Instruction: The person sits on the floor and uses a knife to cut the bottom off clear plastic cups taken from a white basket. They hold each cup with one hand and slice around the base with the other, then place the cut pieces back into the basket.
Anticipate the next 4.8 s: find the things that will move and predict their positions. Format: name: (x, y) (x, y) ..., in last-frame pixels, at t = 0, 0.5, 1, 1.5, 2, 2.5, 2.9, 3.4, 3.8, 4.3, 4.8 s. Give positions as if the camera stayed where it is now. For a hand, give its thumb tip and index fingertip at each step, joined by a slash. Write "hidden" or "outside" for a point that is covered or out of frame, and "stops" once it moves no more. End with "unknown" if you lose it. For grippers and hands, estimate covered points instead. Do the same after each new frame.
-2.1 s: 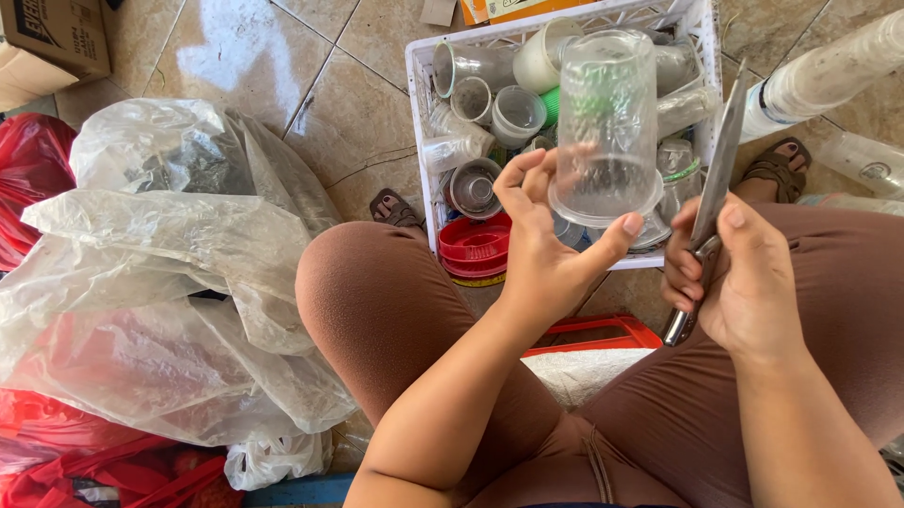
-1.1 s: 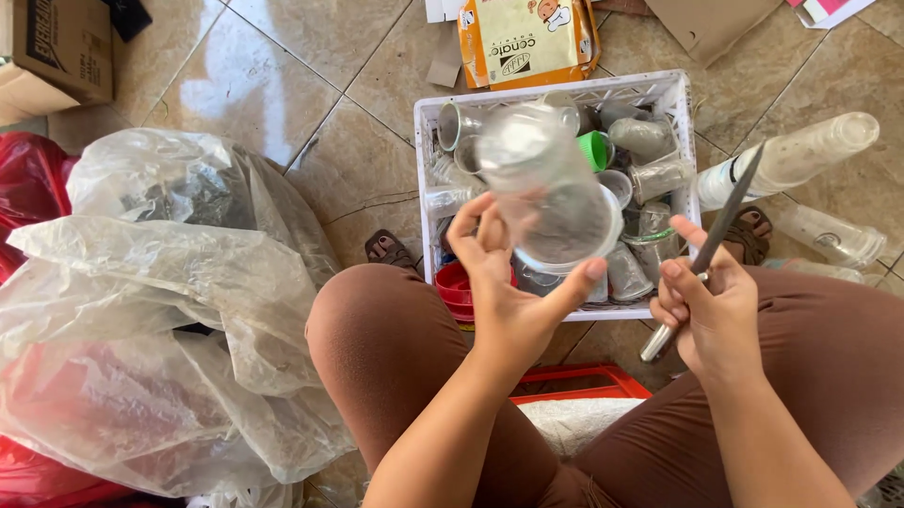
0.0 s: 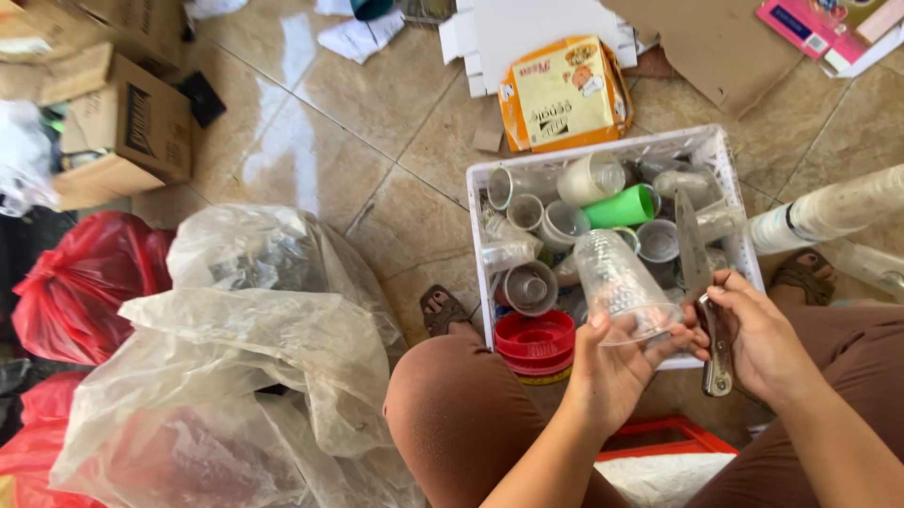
clear plastic cup: (623, 286) (690, 272) (618, 183) (601, 172) (605, 159) (606, 158) (609, 160) (621, 169) (642, 178) (661, 186) (667, 190)
kitchen knife with dark handle: (702, 294) (732, 281) (738, 257) (699, 262) (706, 250) (704, 252) (704, 251) (708, 250) (711, 242) stops
left hand: (603, 318)/(670, 311) (669, 319)/(725, 300) (601, 185)/(637, 193) (625, 199)/(609, 191) (621, 193)/(613, 178) (624, 194)/(615, 179) (628, 198)/(617, 182) (649, 212)/(623, 185) (670, 227)/(642, 196) (687, 240)/(656, 206) (672, 231)/(648, 199)
right hand: (715, 295)/(704, 282) (741, 267)/(714, 266) (749, 269)/(734, 211) (708, 269)/(685, 206) (717, 260)/(694, 198) (711, 261)/(689, 197) (714, 260)/(690, 196) (718, 256)/(695, 192) (723, 252)/(701, 187) (721, 248)/(701, 183) (724, 244)/(706, 181)

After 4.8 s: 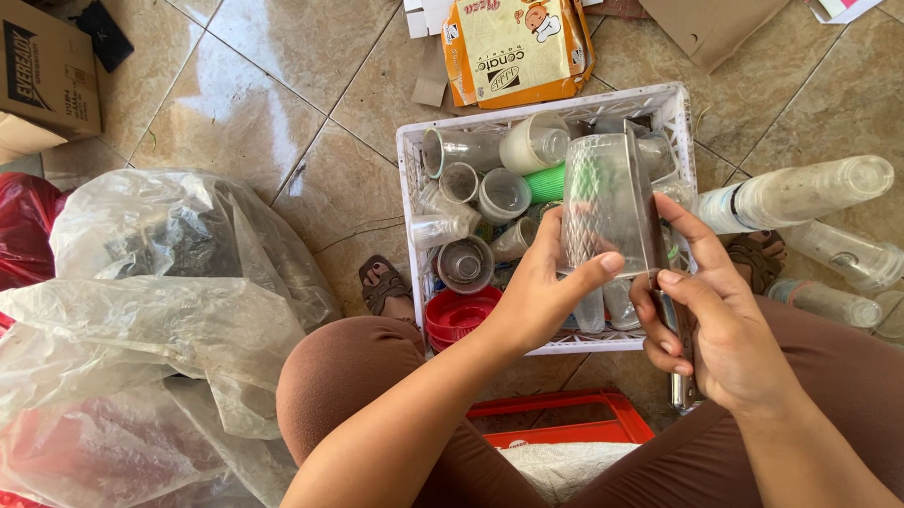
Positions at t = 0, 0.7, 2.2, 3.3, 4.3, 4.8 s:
clear plastic cup: (609, 206) (609, 202) (575, 185) (588, 189) (570, 188) (568, 191)
kitchen knife with dark handle: (655, 265) (671, 257) (645, 262) (654, 243) (637, 252) (642, 249)
left hand: (606, 261)/(592, 209) (589, 241)/(592, 216) (580, 233)/(583, 213) (586, 233)/(593, 216) (532, 198)/(594, 206) (548, 196)/(593, 197)
right hand: (665, 278)/(656, 195) (676, 265)/(674, 180) (648, 273)/(650, 192) (655, 261)/(667, 177) (637, 276)/(650, 188) (641, 271)/(657, 185)

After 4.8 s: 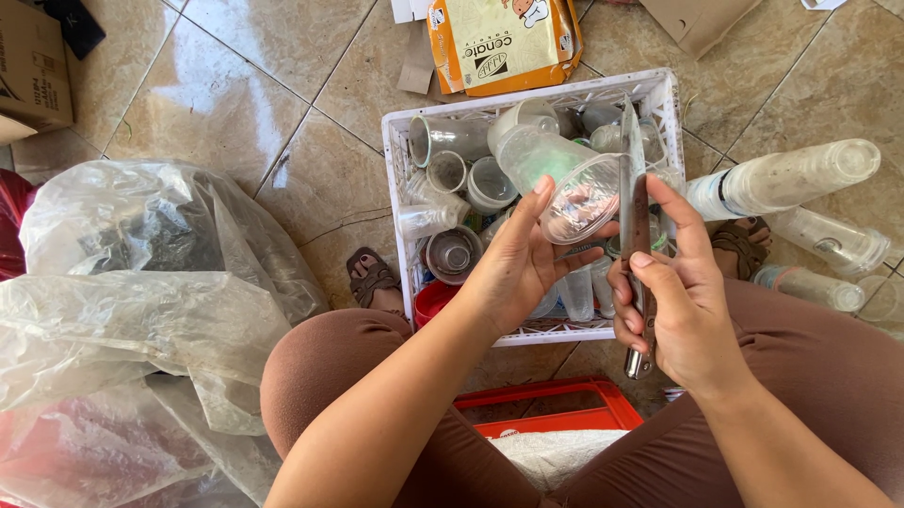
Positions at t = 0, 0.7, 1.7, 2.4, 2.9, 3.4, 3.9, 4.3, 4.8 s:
clear plastic cup: (561, 181) (563, 184) (566, 177) (564, 169) (580, 175) (535, 159) (533, 147) (556, 148) (572, 160)
kitchen knife with dark handle: (636, 240) (650, 237) (655, 234) (657, 230) (665, 226) (627, 242) (631, 240) (642, 239) (655, 236)
left hand: (541, 186)/(586, 187) (582, 213)/(606, 210) (589, 220)/(591, 192) (587, 214)/(593, 204) (597, 222)/(595, 210) (557, 187)/(559, 183) (514, 187)/(571, 167) (530, 178)/(552, 171) (553, 183)/(567, 177)
right hand: (635, 262)/(651, 175) (654, 252)/(660, 168) (663, 249)/(661, 159) (662, 247)/(663, 158) (670, 243)/(672, 156) (633, 263)/(626, 179) (637, 262)/(631, 175) (648, 256)/(641, 168) (661, 243)/(651, 163)

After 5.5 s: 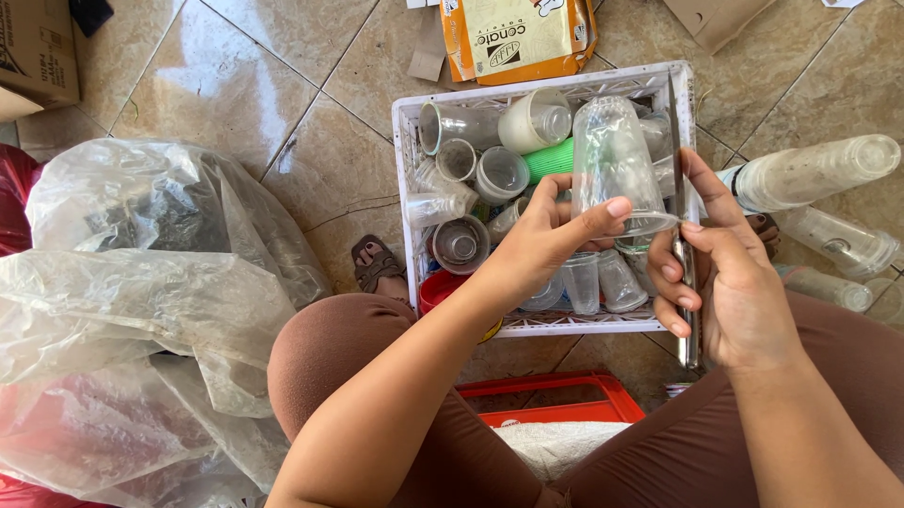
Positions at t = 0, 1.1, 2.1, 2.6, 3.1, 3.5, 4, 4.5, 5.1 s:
clear plastic cup: (616, 168) (574, 132) (584, 136) (598, 148) (615, 165) (607, 161) (551, 132) (556, 138) (586, 150)
kitchen knife with dark handle: (681, 222) (641, 239) (658, 235) (664, 232) (666, 234) (658, 231) (632, 242) (639, 240) (649, 234)
left hand: (610, 213)/(595, 189) (583, 182)/(522, 138) (570, 177)/(526, 134) (589, 194)/(552, 136) (613, 220)/(563, 148) (611, 214)/(555, 150) (571, 173)/(493, 136) (559, 177)/(508, 134) (594, 206)/(530, 134)
right hand: (692, 227)/(683, 147) (650, 251)/(639, 169) (665, 244)/(653, 160) (671, 237)/(657, 157) (674, 235)/(661, 155) (665, 239)/(655, 159) (641, 252)/(626, 174) (646, 248)/(631, 170) (656, 242)/(645, 161)

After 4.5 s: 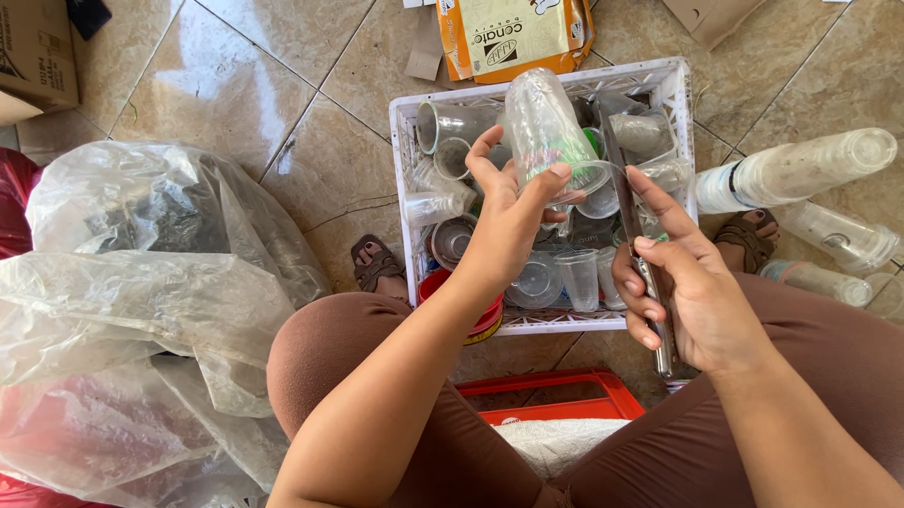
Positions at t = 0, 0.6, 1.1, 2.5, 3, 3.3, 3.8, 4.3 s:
clear plastic cup: (551, 135) (581, 148) (599, 164) (576, 137) (586, 134) (597, 139) (618, 147) (617, 149)
kitchen knife with dark handle: (634, 237) (644, 231) (644, 229) (652, 224) (655, 218) (660, 218) (672, 219) (673, 221)
left hand: (553, 174)/(503, 133) (589, 203)/(525, 132) (613, 221)/(542, 136) (602, 204)/(516, 125) (620, 223)/(520, 119) (629, 236)/(537, 124) (639, 245)/(550, 135) (634, 250)/(549, 137)
right hand: (641, 245)/(625, 168) (651, 239)/(640, 158) (651, 239)/(639, 159) (659, 234)/(657, 151) (673, 226)/(650, 180) (678, 215)/(657, 205) (683, 205)/(659, 223) (684, 209)/(647, 200)

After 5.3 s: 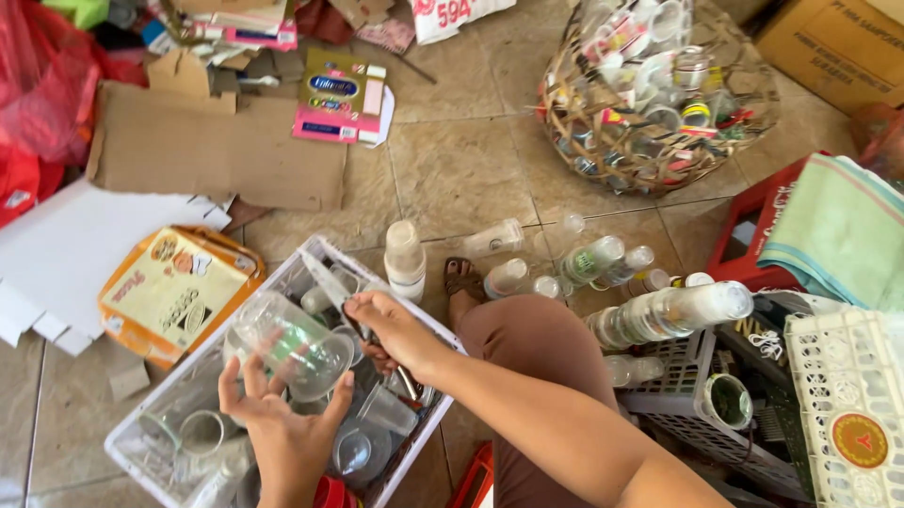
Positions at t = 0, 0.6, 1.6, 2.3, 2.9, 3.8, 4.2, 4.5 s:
clear plastic cup: (290, 346) (288, 346) (185, 379) (180, 365) (196, 373) (196, 359) (192, 362) (248, 358)
kitchen knife with dark handle: (360, 322) (359, 338) (352, 367) (405, 332) (379, 343) (380, 307) (385, 309) (373, 331)
left hand: (350, 382)/(250, 361) (345, 380)/(243, 359) (173, 399)/(156, 409) (178, 405)/(169, 382) (203, 395)/(183, 397) (266, 384)/(148, 374) (245, 405)/(146, 378) (286, 402)/(211, 366)
right hand: (350, 305)/(342, 311) (345, 314)/(341, 320) (338, 415)/(354, 320) (430, 363)/(410, 329) (396, 366)/(372, 331) (390, 317)/(393, 299) (398, 311)/(400, 289) (384, 332)/(381, 318)

